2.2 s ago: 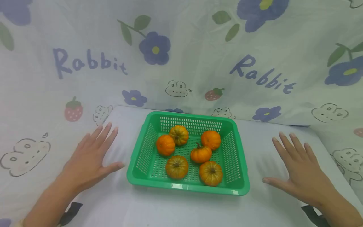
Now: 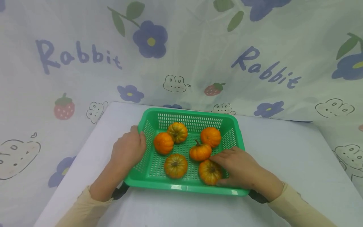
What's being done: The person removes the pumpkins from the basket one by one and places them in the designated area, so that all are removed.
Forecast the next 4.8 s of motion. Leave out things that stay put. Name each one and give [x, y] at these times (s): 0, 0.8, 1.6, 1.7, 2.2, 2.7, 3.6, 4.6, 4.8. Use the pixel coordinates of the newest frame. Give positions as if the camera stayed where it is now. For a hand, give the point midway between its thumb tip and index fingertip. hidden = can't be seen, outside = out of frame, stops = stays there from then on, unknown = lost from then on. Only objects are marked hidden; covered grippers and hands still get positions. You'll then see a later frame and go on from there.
small orange pumpkin with green streaks: [210, 172] [209, 172] [208, 169] [207, 168] [206, 166] [208, 161] [237, 146] [256, 137] [254, 137]
right hand: [211, 174] [210, 173] [209, 170] [209, 169] [208, 166] [210, 162] [240, 149] [260, 139] [257, 140]

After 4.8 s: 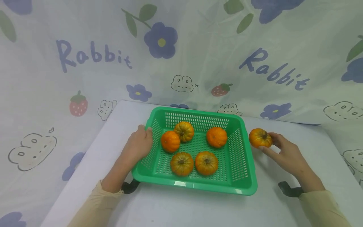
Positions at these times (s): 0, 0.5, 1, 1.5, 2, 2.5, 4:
right hand: [263, 141] [259, 142] [258, 141] [259, 142] [260, 142] [261, 143] [218, 155]

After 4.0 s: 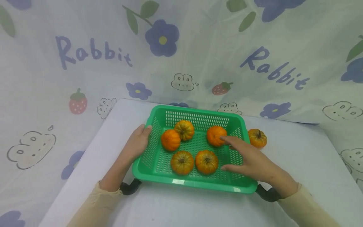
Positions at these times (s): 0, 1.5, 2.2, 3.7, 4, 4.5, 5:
right hand: [218, 154] [205, 163] stops

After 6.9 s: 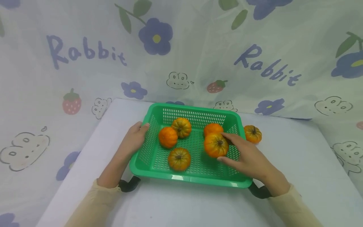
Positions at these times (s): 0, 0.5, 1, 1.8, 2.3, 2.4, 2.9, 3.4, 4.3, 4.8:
small orange pumpkin with a dark stem: [216, 145] [233, 142] [257, 134] [275, 133] [272, 135] [271, 135] [267, 136] [266, 137] [259, 137] [259, 136]
right hand: [218, 147] [235, 145] [260, 137] [280, 135] [276, 137] [276, 137] [269, 139] [267, 140] [262, 138] [265, 138]

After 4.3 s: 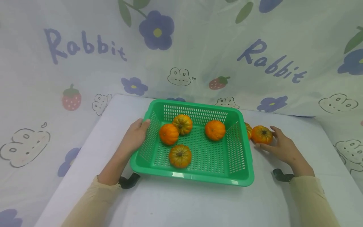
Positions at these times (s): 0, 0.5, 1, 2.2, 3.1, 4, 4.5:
right hand: [264, 136] [267, 136] [258, 130] [190, 121] [180, 129] stops

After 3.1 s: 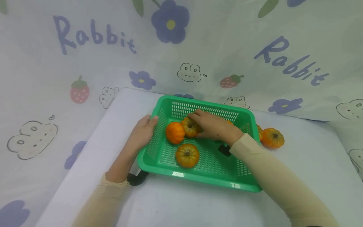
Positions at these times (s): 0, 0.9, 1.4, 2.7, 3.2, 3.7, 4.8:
small yellow-orange striped pumpkin: [191, 127] [191, 128] [191, 129] [207, 124] [238, 136] [268, 139] [295, 140]
right hand: [188, 128] [188, 129] [188, 128] [208, 125] [240, 138] [269, 142] [299, 142]

